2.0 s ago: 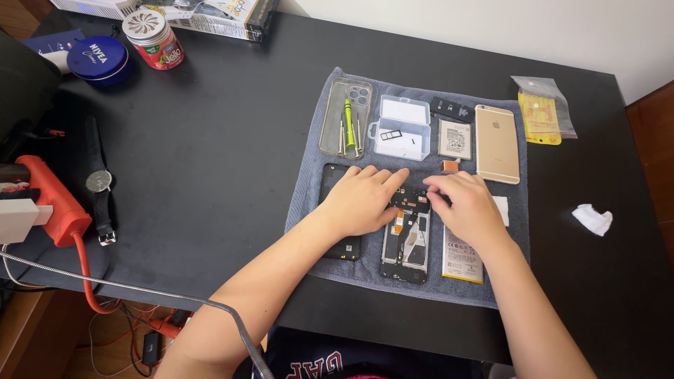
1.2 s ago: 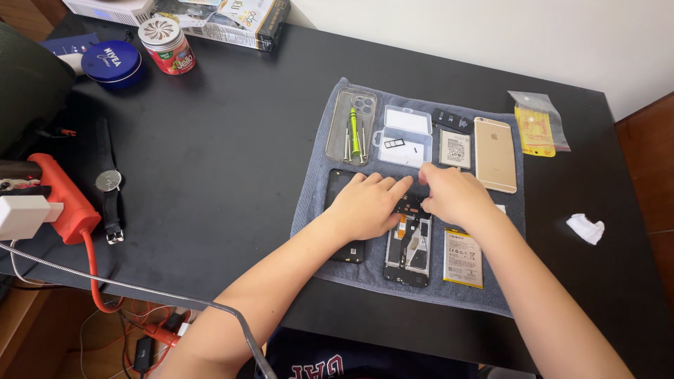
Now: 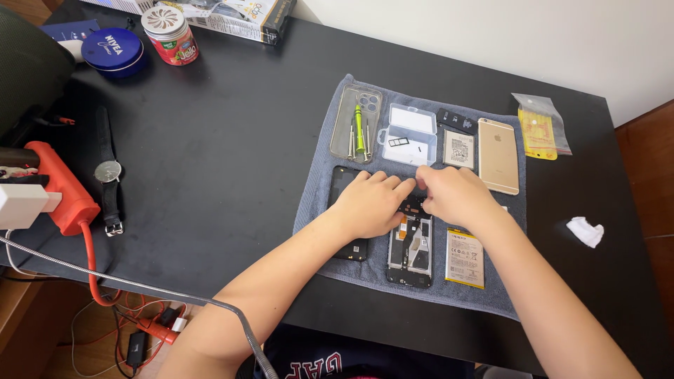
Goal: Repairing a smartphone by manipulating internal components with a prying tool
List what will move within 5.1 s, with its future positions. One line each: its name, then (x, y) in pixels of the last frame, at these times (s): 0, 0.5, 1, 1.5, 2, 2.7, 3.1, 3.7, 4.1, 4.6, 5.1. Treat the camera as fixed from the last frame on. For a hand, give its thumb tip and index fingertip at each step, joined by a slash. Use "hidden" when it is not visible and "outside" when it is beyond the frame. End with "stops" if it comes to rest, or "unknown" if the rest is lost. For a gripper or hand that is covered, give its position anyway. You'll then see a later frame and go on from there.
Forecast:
left hand: (397, 215)/(410, 182) (397, 215)/(411, 182) (397, 215)/(411, 182) (398, 215)/(411, 182) (397, 214)/(411, 182) (397, 215)/(411, 182) (397, 214)/(410, 181) (398, 218)/(415, 211) stops
right hand: (433, 203)/(424, 189) (429, 201)/(428, 186) (429, 202)/(429, 186) (427, 204)/(429, 185) (437, 210)/(429, 199) (429, 209)/(428, 203) (437, 207)/(430, 202) (437, 210)/(432, 207) (434, 205)/(433, 207) (434, 210)/(429, 204) (437, 205)/(441, 196)

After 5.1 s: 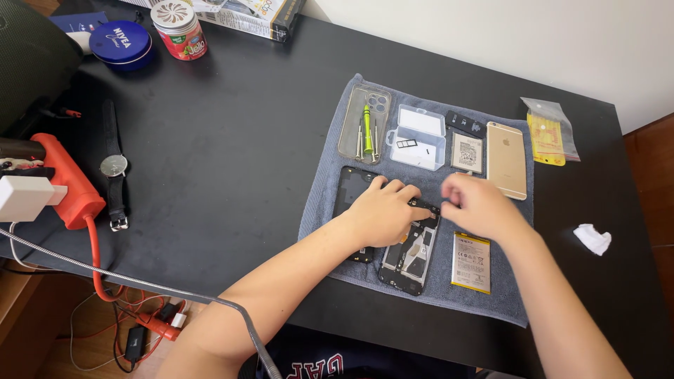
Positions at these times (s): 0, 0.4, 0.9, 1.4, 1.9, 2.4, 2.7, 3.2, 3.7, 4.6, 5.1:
thin metal prying tool: hidden (457, 205) (447, 193) (442, 197) (440, 198) (441, 196) (441, 196) (443, 198) (454, 205) hidden hidden
left hand: (406, 221)/(423, 217) (416, 222)/(416, 202) stops
right hand: (444, 208)/(448, 199) (458, 217)/(467, 220) (461, 193)/(453, 191) (452, 193)/(448, 199) (445, 195)/(448, 205) (451, 196)/(446, 195) (450, 197)/(443, 192) (454, 197)/(451, 199) (465, 213)/(460, 200) (437, 208)/(430, 196) (433, 208)/(428, 194)

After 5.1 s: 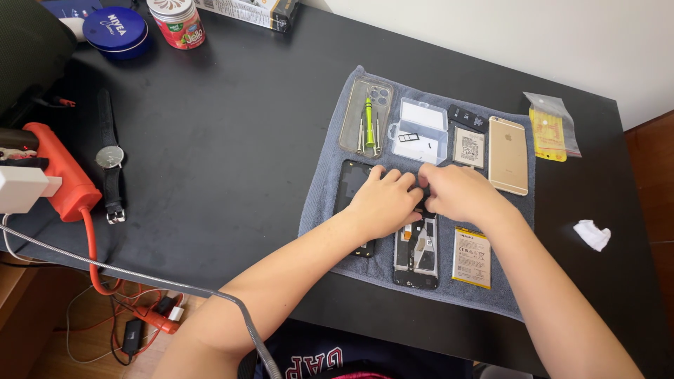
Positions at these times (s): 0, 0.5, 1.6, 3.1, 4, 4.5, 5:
right hand: (435, 203)/(430, 189) (434, 200)/(431, 189) (429, 201)/(432, 190) (431, 199)/(433, 190) (461, 180)/(448, 187) (461, 169)/(450, 170) (436, 143)/(429, 134)

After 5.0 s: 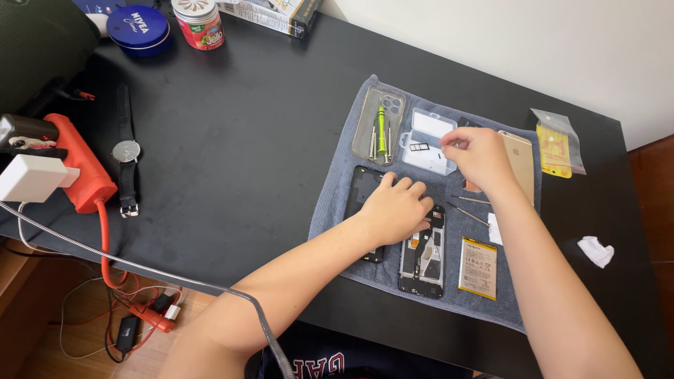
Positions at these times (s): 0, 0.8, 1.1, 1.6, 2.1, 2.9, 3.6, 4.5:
thin metal prying tool: (469, 214) (469, 214) (468, 210) (480, 193) (460, 205) (442, 183) (433, 190) (430, 190)
left hand: (424, 224)/(426, 204) (417, 223)/(419, 202) (415, 220)/(416, 200) (416, 218)/(421, 194) (417, 203)/(423, 183) (417, 194)/(416, 189) (414, 216)/(409, 195) (412, 217)/(409, 197)
right hand: (447, 154)/(440, 145) (480, 212)/(481, 203) (476, 219)/(475, 212) (488, 203)/(485, 199) (474, 205)/(466, 203) (455, 171)/(443, 172) (445, 177)/(436, 175) (440, 176)/(433, 176)

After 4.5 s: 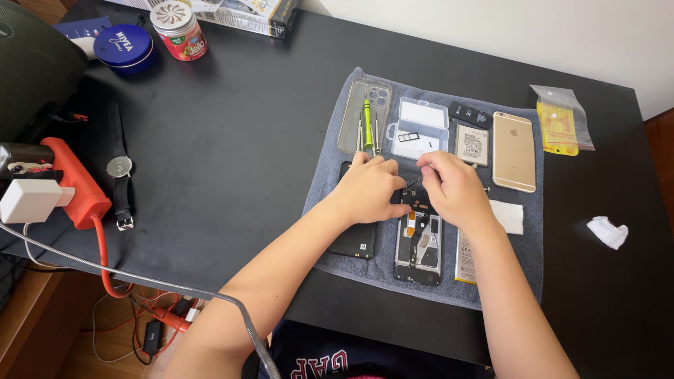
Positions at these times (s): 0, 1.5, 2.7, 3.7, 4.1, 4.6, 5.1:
right hand: (426, 165)/(419, 166) (417, 169)/(411, 174) (420, 169)/(424, 179) (419, 170)/(422, 178) (415, 172)/(412, 177) stops

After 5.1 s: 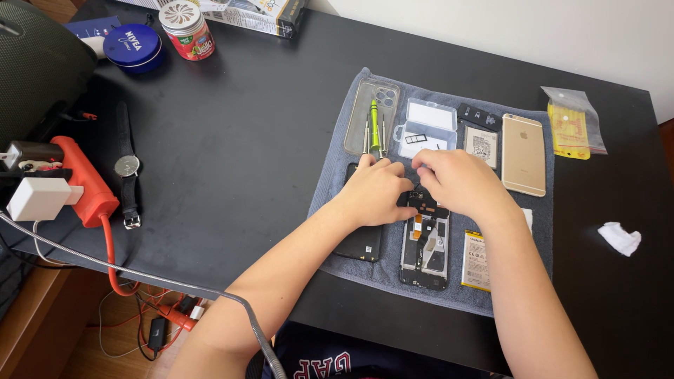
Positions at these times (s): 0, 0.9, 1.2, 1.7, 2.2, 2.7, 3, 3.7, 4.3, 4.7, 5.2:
thin metal prying tool: (417, 183) hidden hidden hidden hidden hidden hidden hidden (430, 191) (431, 192) (436, 181)
right hand: (425, 169)/(423, 177) (424, 171)/(413, 168) (422, 173)/(413, 169) (424, 169)/(414, 167) (433, 175)/(422, 173) (432, 178)/(422, 174) (433, 177)/(422, 176) (438, 176)/(429, 178) (440, 180)/(430, 184) (440, 180)/(431, 188) (451, 177)/(442, 178)

